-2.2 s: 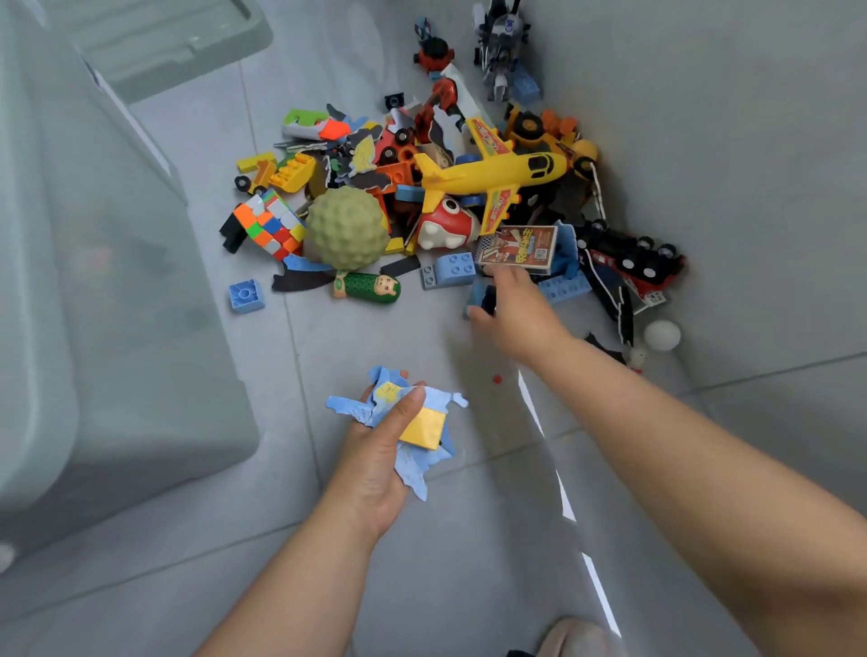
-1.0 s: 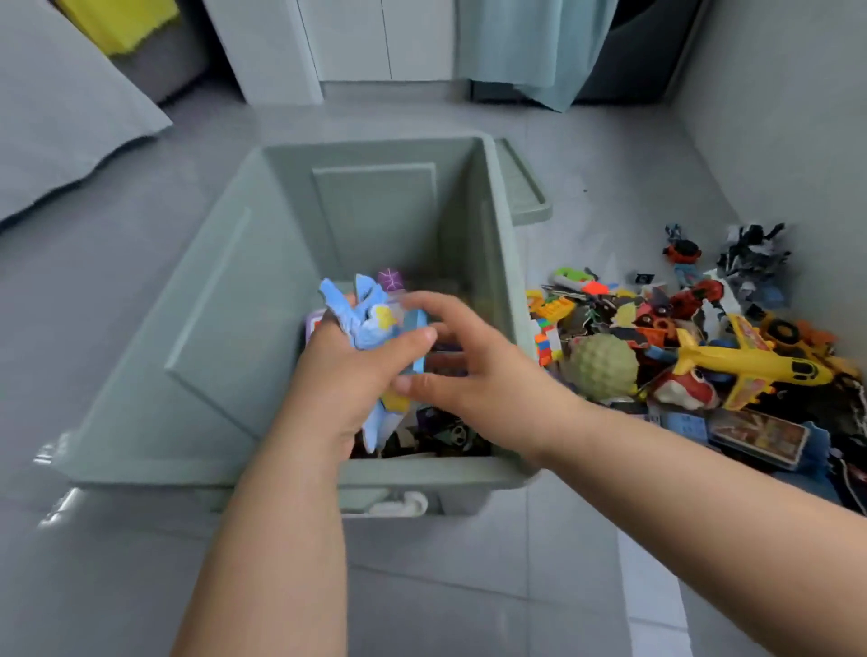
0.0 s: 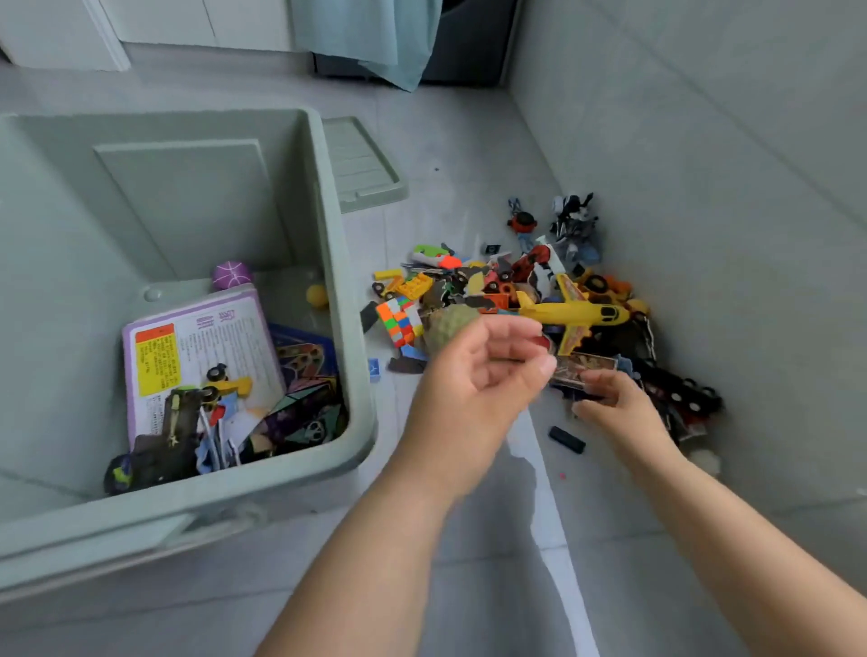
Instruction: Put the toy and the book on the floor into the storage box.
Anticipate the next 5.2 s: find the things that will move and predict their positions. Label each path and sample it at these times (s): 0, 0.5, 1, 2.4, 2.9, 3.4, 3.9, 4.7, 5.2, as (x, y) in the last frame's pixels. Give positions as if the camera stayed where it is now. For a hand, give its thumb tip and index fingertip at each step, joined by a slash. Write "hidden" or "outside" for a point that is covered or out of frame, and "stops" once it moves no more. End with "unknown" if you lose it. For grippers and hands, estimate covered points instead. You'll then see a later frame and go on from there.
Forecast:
curved black flat piece: (657, 464) (657, 464) (657, 464) (509, 510) (505, 518) hidden hidden hidden hidden
white ping-pong ball: (704, 462) (704, 462) (704, 462) (623, 484) (510, 487) (483, 456) (476, 462) (228, 314) (158, 315)
black rectangular block: (566, 439) (566, 439) (566, 439) (566, 439) (566, 442) (517, 467) (512, 472) hidden hidden
clear box of picture cards: (585, 370) (585, 370) (585, 370) (585, 370) (585, 370) (585, 370) (591, 398) (226, 264) hidden
left hand: (559, 366)/(549, 332) (556, 481)/(566, 476) (529, 462)/(560, 468) (512, 455)/(546, 460) (505, 453)/(526, 448) (484, 425)/(512, 421) (480, 428)/(509, 421) (167, 287)/(266, 265) (200, 312)/(181, 311)
right hand: (576, 403)/(577, 375) (660, 491)/(667, 468) (551, 516)/(566, 477) (587, 478)/(604, 455) (572, 449)/(566, 429) (567, 409)/(573, 391) (591, 418)/(608, 385) (186, 319)/(208, 243) (245, 343)/(212, 336)

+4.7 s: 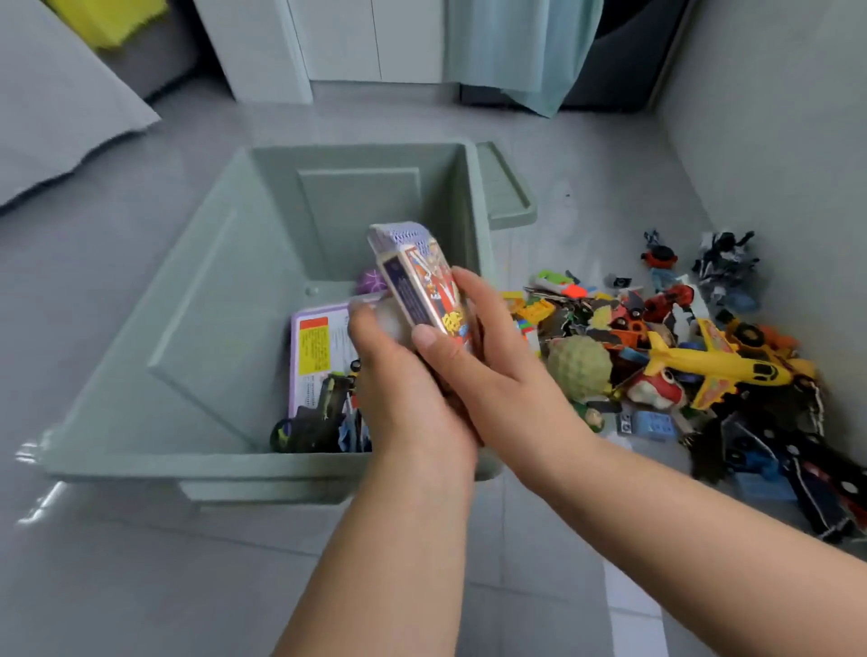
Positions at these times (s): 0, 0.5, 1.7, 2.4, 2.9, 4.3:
white ping-pong ball: (389, 320) (328, 311) (328, 311) (328, 311) (328, 311) hidden
clear box of picture cards: (424, 287) hidden hidden (484, 351) hidden hidden
bumpy green ball: (578, 367) (578, 367) (612, 472) (663, 491) (448, 295) hidden
yellow toy airplane: (718, 366) (718, 366) (718, 366) (718, 386) (552, 246) hidden
left hand: (377, 300)/(446, 289) (389, 320)/(369, 315) (693, 496)/(622, 417) (752, 532)/(674, 423) (519, 342)/(404, 233) (745, 547)/(735, 511)
right hand: (409, 331)/(426, 273) (418, 351)/(392, 340) (657, 518)/(644, 420) (726, 410)/(762, 383) (543, 272)/(560, 235) (831, 493)/(856, 448)

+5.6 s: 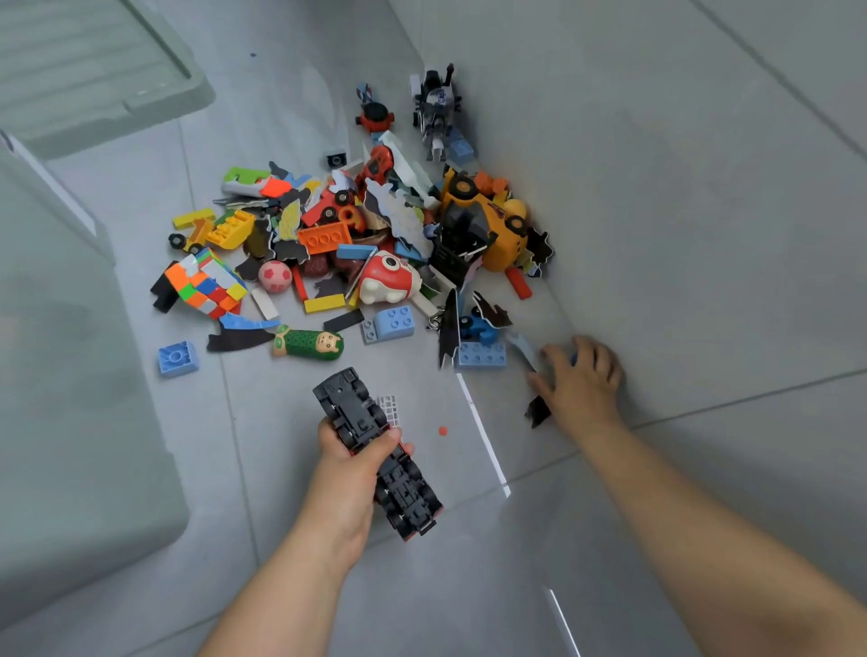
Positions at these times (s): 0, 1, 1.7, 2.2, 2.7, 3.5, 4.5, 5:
red and black toy fire truck: (378, 451) (357, 483) (367, 484) (369, 473) (327, 412) outside outside outside
dark flat puzzle pieces: (539, 393) (558, 420) (473, 368) (484, 356) (420, 409) outside hidden hidden
long light blue building brick: (480, 354) (480, 354) (462, 361) (468, 360) (416, 331) hidden outside outside
left hand: (398, 431)/(374, 409) (387, 468)/(373, 457) (396, 472)/(372, 458) (398, 467)/(363, 431) (358, 421)/(269, 328) outside (398, 448)/(381, 415) (376, 398)/(355, 381)
right hand: (535, 378)/(547, 354) (560, 439)/(568, 413) (461, 374)/(472, 347) (466, 380)/(493, 333) (417, 355)/(407, 335) outside (394, 329)/(409, 276) (382, 305)/(401, 258)

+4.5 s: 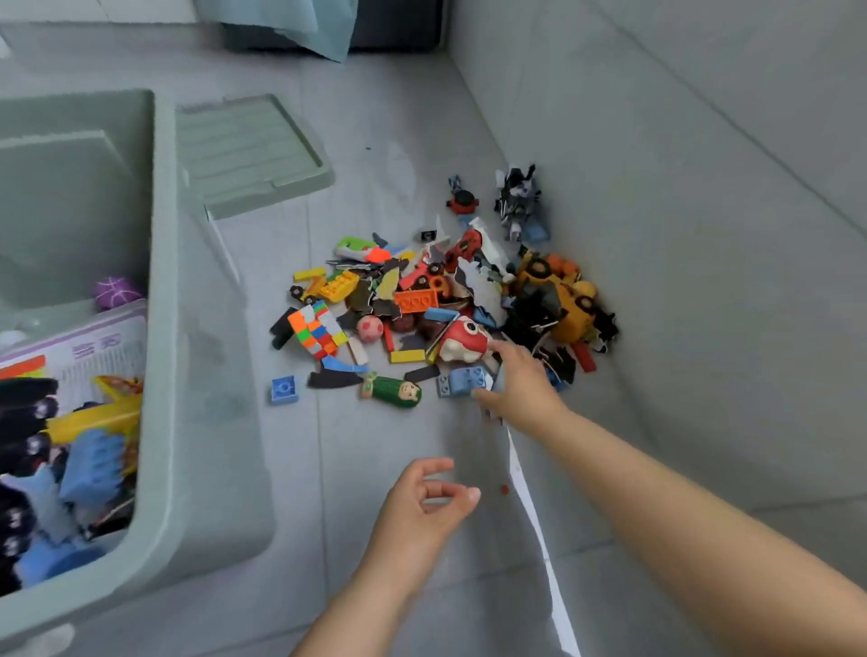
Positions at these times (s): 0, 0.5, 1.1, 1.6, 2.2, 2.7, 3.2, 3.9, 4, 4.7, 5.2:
red and white toy with big eye: (463, 340) (468, 348) (382, 471) (352, 485) (382, 476) (370, 378) outside (32, 537) stops
green doll figure: (392, 390) (392, 390) (392, 390) (390, 413) (390, 488) (413, 426) (7, 444) (174, 495) stops
light blue brick on grey plate: (463, 382) (463, 382) (463, 382) (463, 382) (463, 387) (447, 384) outside (124, 436) stops
orange toy construction vehicle: (553, 301) (553, 301) (553, 301) (553, 301) (553, 301) (553, 301) (553, 301) (553, 301) (553, 301) (548, 298) (585, 286)
left hand: (483, 493)/(463, 463) (458, 447)/(438, 429) (411, 457)/(395, 442) (344, 453)/(367, 454) (396, 474)/(399, 452) (417, 414)/(376, 349) outside (216, 420)/(201, 361) (404, 436)/(383, 401) (528, 432)/(521, 420) (564, 388)/(495, 346)
right hand: (472, 387)/(488, 341) (460, 364)/(480, 325) (424, 413)/(428, 394) (393, 432)/(397, 397) (476, 391)/(473, 357) (423, 392)/(414, 366) outside (303, 384)/(266, 363) (448, 387)/(424, 367) (559, 328)/(580, 291) (586, 337)/(621, 293)

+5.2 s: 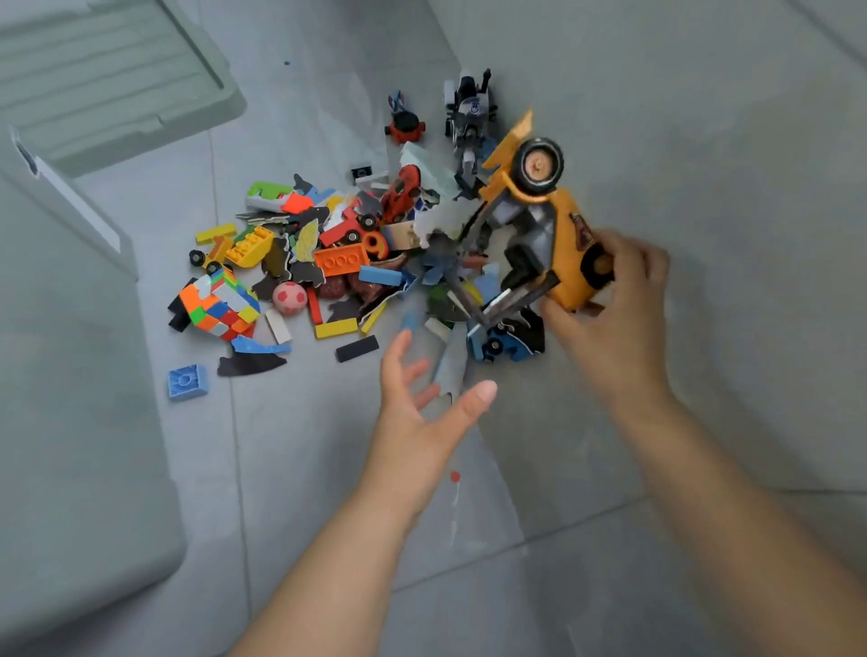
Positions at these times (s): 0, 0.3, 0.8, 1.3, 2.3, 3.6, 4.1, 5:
orange toy construction vehicle: (538, 230) (424, 416) (370, 474) (390, 480) (368, 509) outside outside outside
small blue toy car: (503, 345) (503, 345) (490, 341) (498, 354) (471, 352) hidden hidden hidden
left hand: (499, 378)/(420, 320) (424, 445)/(381, 395) (345, 516)/(336, 469) (376, 510)/(357, 465) (338, 563)/(297, 490) outside unknown
right hand: (539, 298)/(583, 238) (441, 483)/(454, 404) (457, 360)/(489, 314) (472, 369)/(492, 331) (450, 359)/(463, 321) outside (75, 429)/(22, 362) (459, 359)/(475, 337)

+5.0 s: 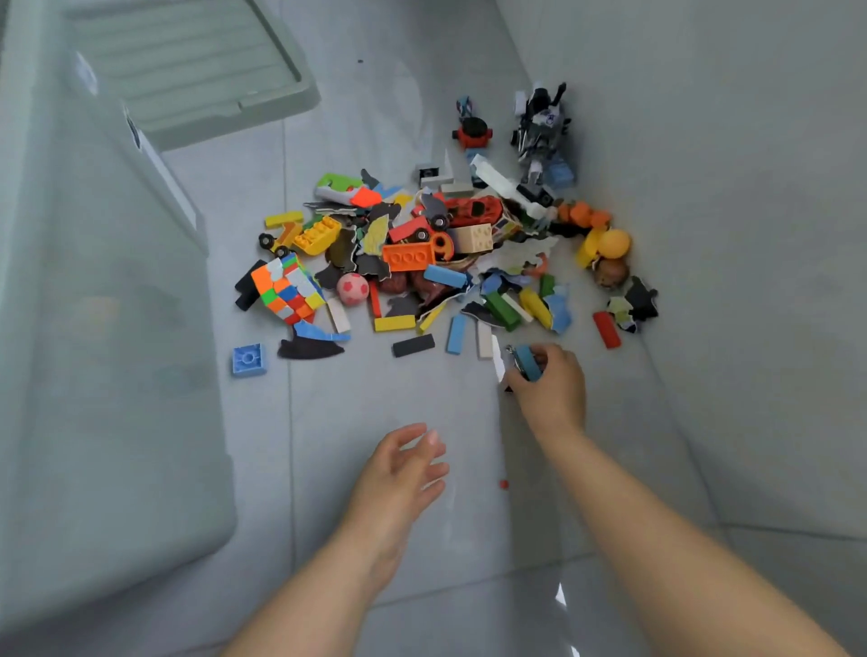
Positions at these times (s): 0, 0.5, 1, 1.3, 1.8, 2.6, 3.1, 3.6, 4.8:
light blue rectangular block: (527, 362) (468, 412) (408, 462) (400, 458) (359, 461) (342, 488) (352, 477) (363, 467) (312, 507)
small metal spring: (512, 377) (464, 428) (397, 499) (388, 504) (354, 510) (321, 548) hidden hidden hidden
small dark puzzle piece: hidden (519, 389) (509, 404) (372, 494) (338, 504) hidden hidden hidden hidden
light blue rectangular block: (457, 333) (457, 333) (457, 333) (457, 333) (439, 373) (313, 521) (324, 510) (334, 499) hidden
white rectangular block: (484, 339) (484, 339) (484, 339) (484, 339) (455, 376) (329, 516) (348, 507) (366, 498) hidden
yellow rectangular block: (394, 322) (394, 322) (394, 322) (394, 322) (394, 322) (386, 359) (330, 515) (334, 516) hidden
black rectangular block: (413, 345) (413, 345) (413, 345) (413, 345) (413, 345) (401, 370) (369, 536) (365, 538) (324, 597)
yellow rectangular block: (431, 317) (431, 317) (431, 317) (431, 317) (431, 317) (428, 329) (371, 456) (349, 480) (303, 526)
small blue puzzle piece: hidden hidden hidden hidden hidden (434, 306) (369, 425) (318, 453) (332, 443)
bunch of green and white blocks: (508, 309) (508, 309) (508, 309) (508, 309) (508, 309) (508, 309) (508, 309) (508, 309) (311, 555)
left hand: (432, 432)/(436, 427) (394, 409)/(435, 405) (398, 443)/(415, 438) (364, 438)/(397, 433) (325, 449)/(354, 429) (299, 477)/(335, 458) (309, 458)/(354, 434) (331, 461)/(355, 452) (259, 516)/(292, 496)
right hand: (514, 366)/(531, 346) (454, 425)/(447, 390) (505, 414)/(501, 388) (412, 425)/(412, 384) (432, 384)/(458, 357) (392, 370)/(386, 340) (332, 561)/(315, 499) (452, 365)/(456, 329) (320, 471)/(316, 415)

